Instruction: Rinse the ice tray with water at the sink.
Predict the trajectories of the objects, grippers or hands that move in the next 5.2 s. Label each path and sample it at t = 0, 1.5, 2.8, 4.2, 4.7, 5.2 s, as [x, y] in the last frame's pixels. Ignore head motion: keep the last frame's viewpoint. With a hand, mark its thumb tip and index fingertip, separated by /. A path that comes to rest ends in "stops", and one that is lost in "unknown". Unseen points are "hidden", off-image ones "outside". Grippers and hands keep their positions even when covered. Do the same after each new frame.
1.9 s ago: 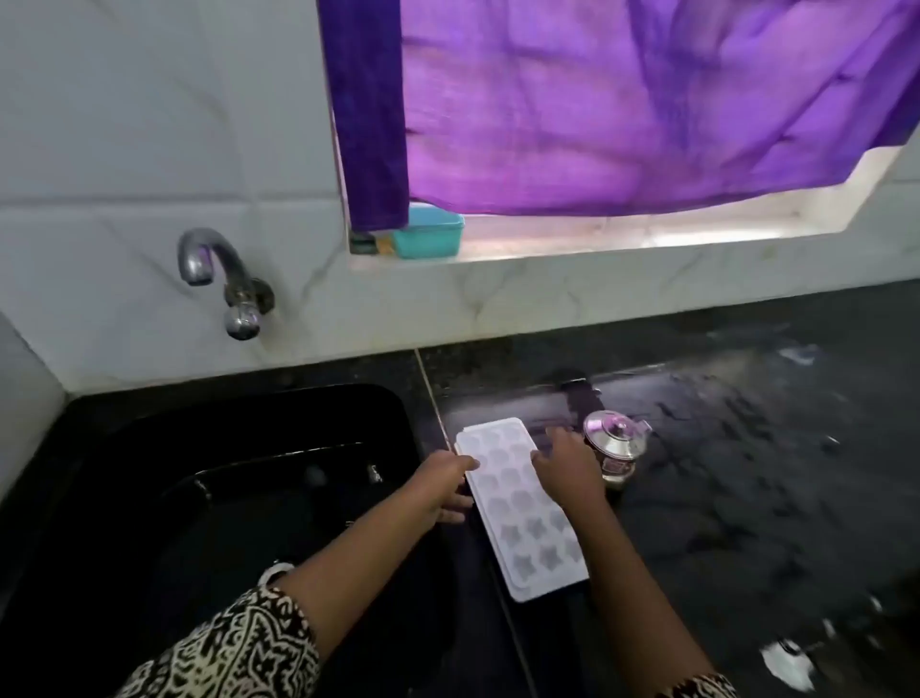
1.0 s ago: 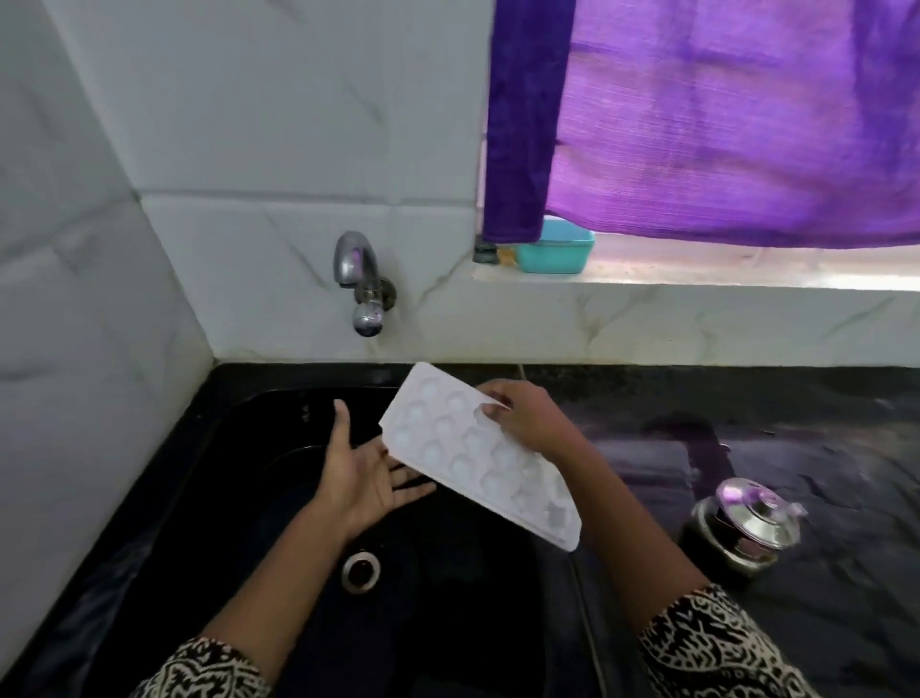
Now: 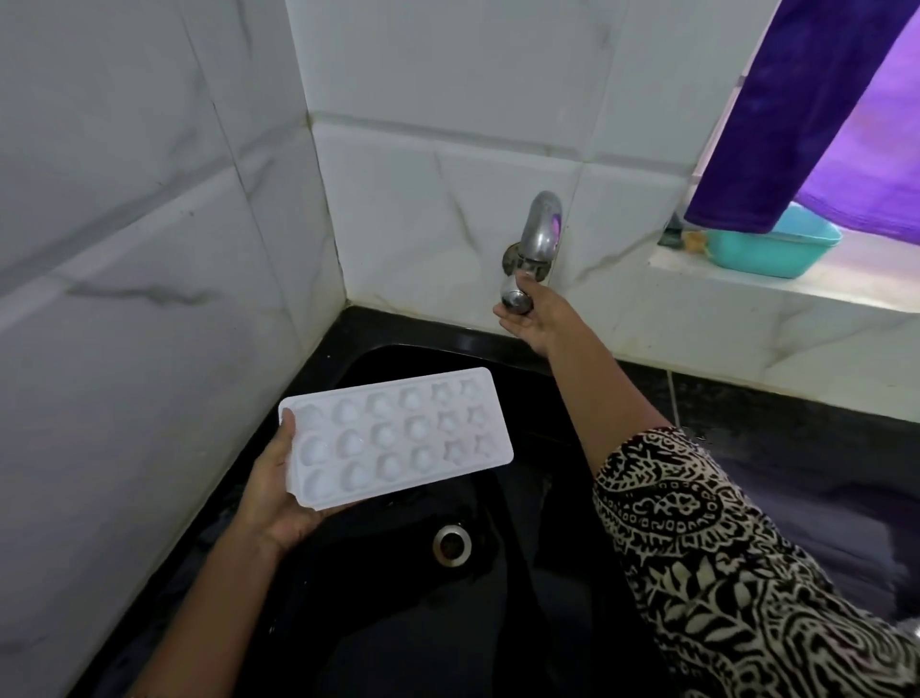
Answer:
white plastic ice tray: [397, 438] [406, 431] [430, 420] [429, 419] [426, 406] [429, 397]
left hand: [292, 405]/[349, 409] [293, 407]/[342, 401] [326, 390]/[366, 397] [327, 394]/[364, 406] [309, 384]/[368, 384] [309, 379]/[369, 370]
right hand: [509, 276]/[509, 289] [529, 405]/[522, 387] [489, 385]/[500, 365] [481, 381]/[495, 357] [508, 393]/[510, 375] [493, 390]/[500, 363]

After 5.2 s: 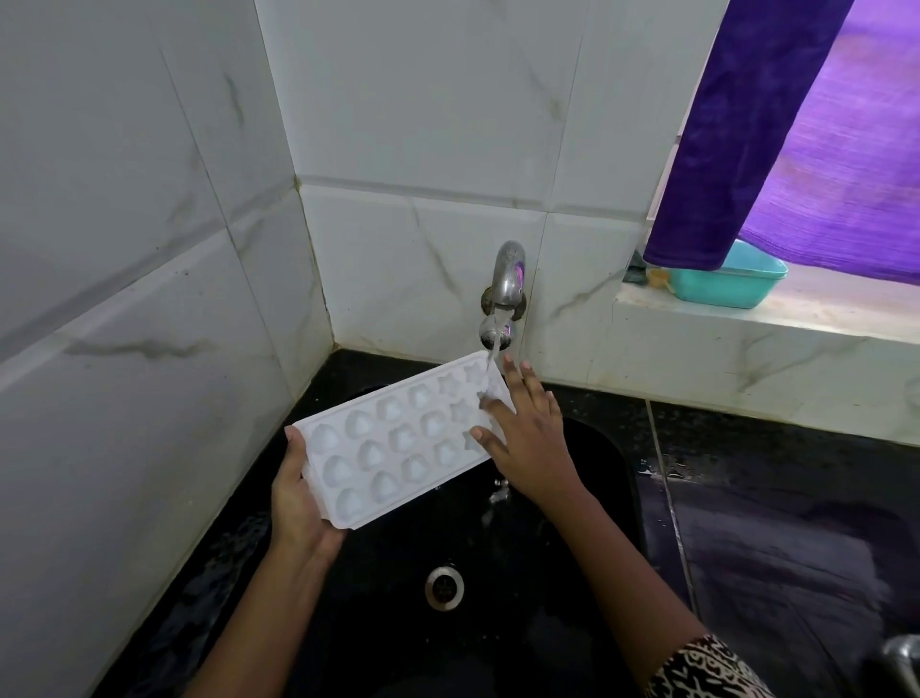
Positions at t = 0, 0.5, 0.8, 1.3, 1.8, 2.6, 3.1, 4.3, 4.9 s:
white plastic ice tray: [411, 436] [406, 448] [400, 447] [397, 442] [403, 445] [395, 435] [398, 423] [404, 431] [407, 433]
left hand: [294, 424]/[352, 413] [291, 429]/[350, 420] [281, 428]/[341, 417] [289, 438]/[341, 425] [293, 442]/[339, 433] [275, 445]/[323, 438] [281, 425]/[321, 426] [286, 441]/[319, 442] [289, 439]/[322, 440]
right hand: [473, 427]/[480, 400] [473, 439]/[484, 413] [473, 420]/[478, 409] [460, 423]/[471, 397] [465, 415]/[474, 396] [496, 408]/[492, 388] [466, 418]/[477, 398] [467, 427]/[479, 402] [473, 433]/[486, 408]

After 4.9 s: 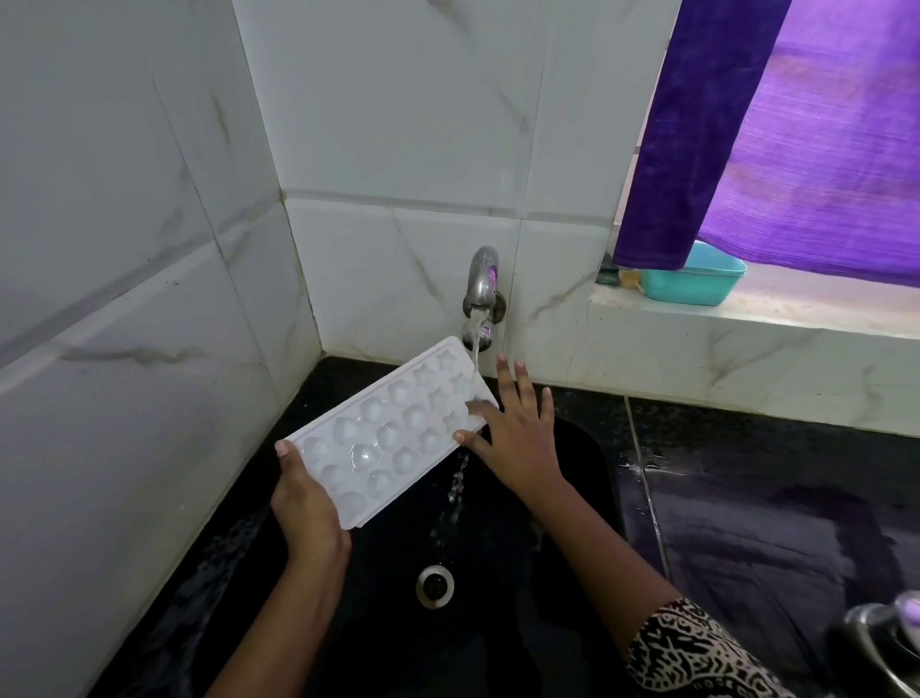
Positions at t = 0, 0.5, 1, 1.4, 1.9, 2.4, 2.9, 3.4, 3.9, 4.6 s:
white plastic ice tray: [392, 432] [387, 434] [404, 443] [425, 453] [440, 440] [432, 439] [431, 441] [433, 438] [429, 442] [422, 431]
left hand: [278, 440]/[311, 441] [270, 433]/[300, 438] [292, 442]/[326, 448] [315, 444]/[351, 456] [332, 428]/[368, 439] [322, 431]/[357, 440] [323, 429]/[356, 438] [329, 422]/[359, 432] [323, 430]/[356, 440] [320, 423]/[352, 432]
right hand: [456, 430]/[469, 406] [456, 437]/[466, 419] [467, 442]/[479, 423] [473, 427]/[482, 402] [450, 408]/[465, 389] [448, 409]/[460, 388] [453, 406]/[464, 393] [464, 399]/[471, 388] [460, 404]/[466, 398] [490, 416]/[489, 394]

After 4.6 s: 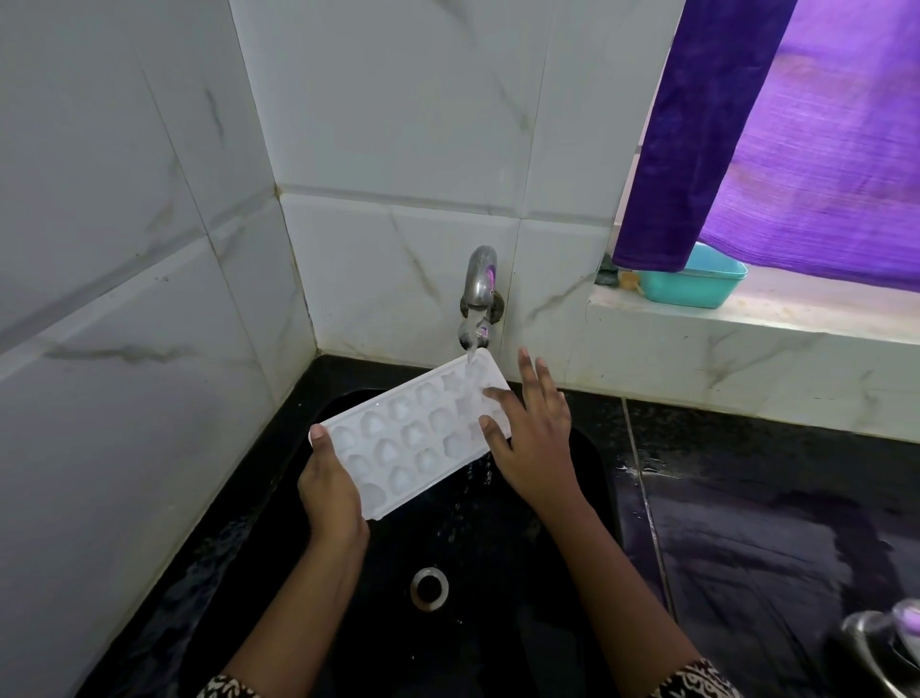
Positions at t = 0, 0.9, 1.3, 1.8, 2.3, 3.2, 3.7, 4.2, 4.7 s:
white plastic ice tray: [417, 432] [418, 422] [423, 424] [422, 426] [414, 428] [416, 426] [405, 415] stops
left hand: [313, 423]/[346, 433] [307, 410]/[342, 419] [316, 412]/[350, 420] [315, 414]/[346, 421] [308, 416]/[340, 422] [312, 420]/[343, 424] [302, 419]/[334, 421] [299, 414]/[329, 418] [298, 411]/[327, 417]
right hand: [486, 418]/[486, 395] [452, 417]/[459, 399] [457, 411]/[465, 399] [462, 412]/[466, 400] [454, 419]/[458, 402] [459, 414]/[458, 402] [457, 425]/[461, 408] [456, 422]/[462, 412] [448, 431]/[455, 411]

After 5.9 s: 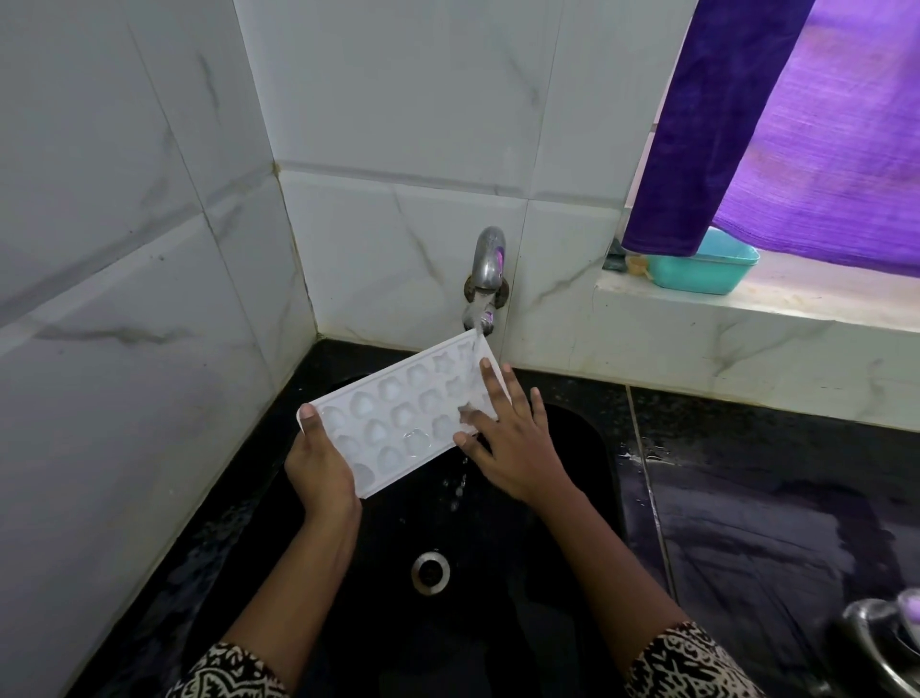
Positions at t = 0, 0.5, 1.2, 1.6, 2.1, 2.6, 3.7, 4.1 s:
white plastic ice tray: [407, 412] [424, 416] [465, 425] [460, 421] [466, 423] [462, 425] [449, 412] [453, 406]
left hand: [305, 403]/[334, 411] [329, 406]/[361, 413] [365, 399]/[387, 400] [359, 396]/[379, 397] [364, 396]/[385, 396] [358, 395]/[379, 395] [348, 395]/[370, 393] [349, 390]/[372, 389]
right hand: [458, 429]/[461, 414] [502, 407]/[498, 407] [458, 399]/[471, 390] [450, 407]/[460, 389] [455, 401]/[468, 385] [469, 395]/[474, 390] [490, 414]/[494, 391] [459, 417]/[466, 406]

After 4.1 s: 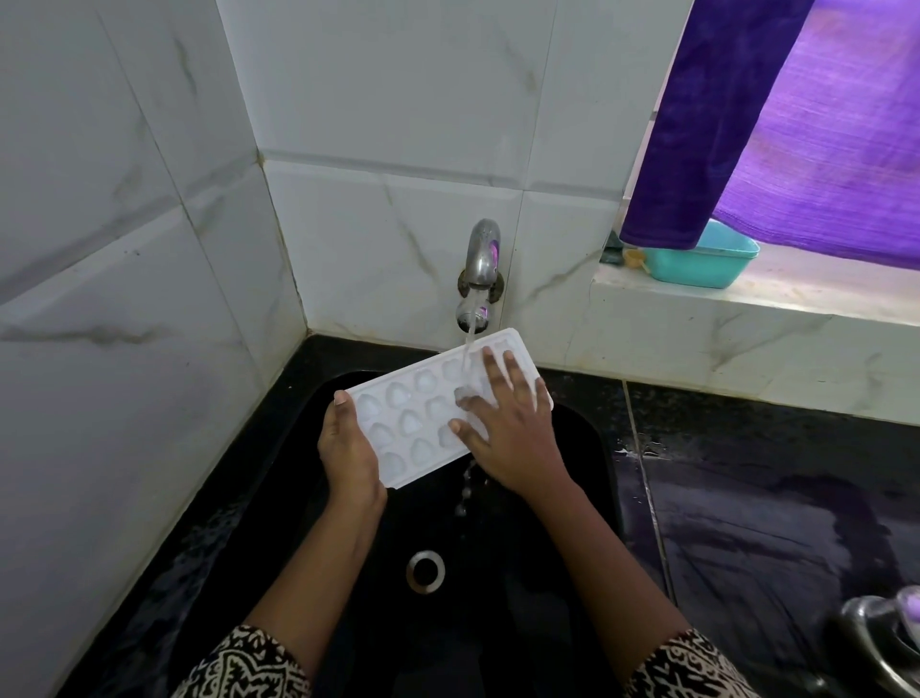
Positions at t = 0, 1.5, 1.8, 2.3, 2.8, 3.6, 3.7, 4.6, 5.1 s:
white plastic ice tray: [447, 406] [442, 402] [441, 401] [433, 398] stops
left hand: [339, 390]/[363, 389] [333, 386]/[359, 386] [329, 387]/[355, 387] [326, 392]/[350, 388] [319, 387]/[345, 383] [320, 389]/[343, 385] [317, 391]/[341, 386] [321, 393]/[346, 389] [328, 394]/[353, 391]
right hand: [452, 416]/[461, 405] [455, 410]/[459, 398] [452, 411]/[456, 392] [494, 401]/[492, 389] [453, 427]/[460, 420] [443, 434]/[451, 416] [455, 429]/[458, 420] [458, 432]/[458, 424] [443, 429]/[453, 419]

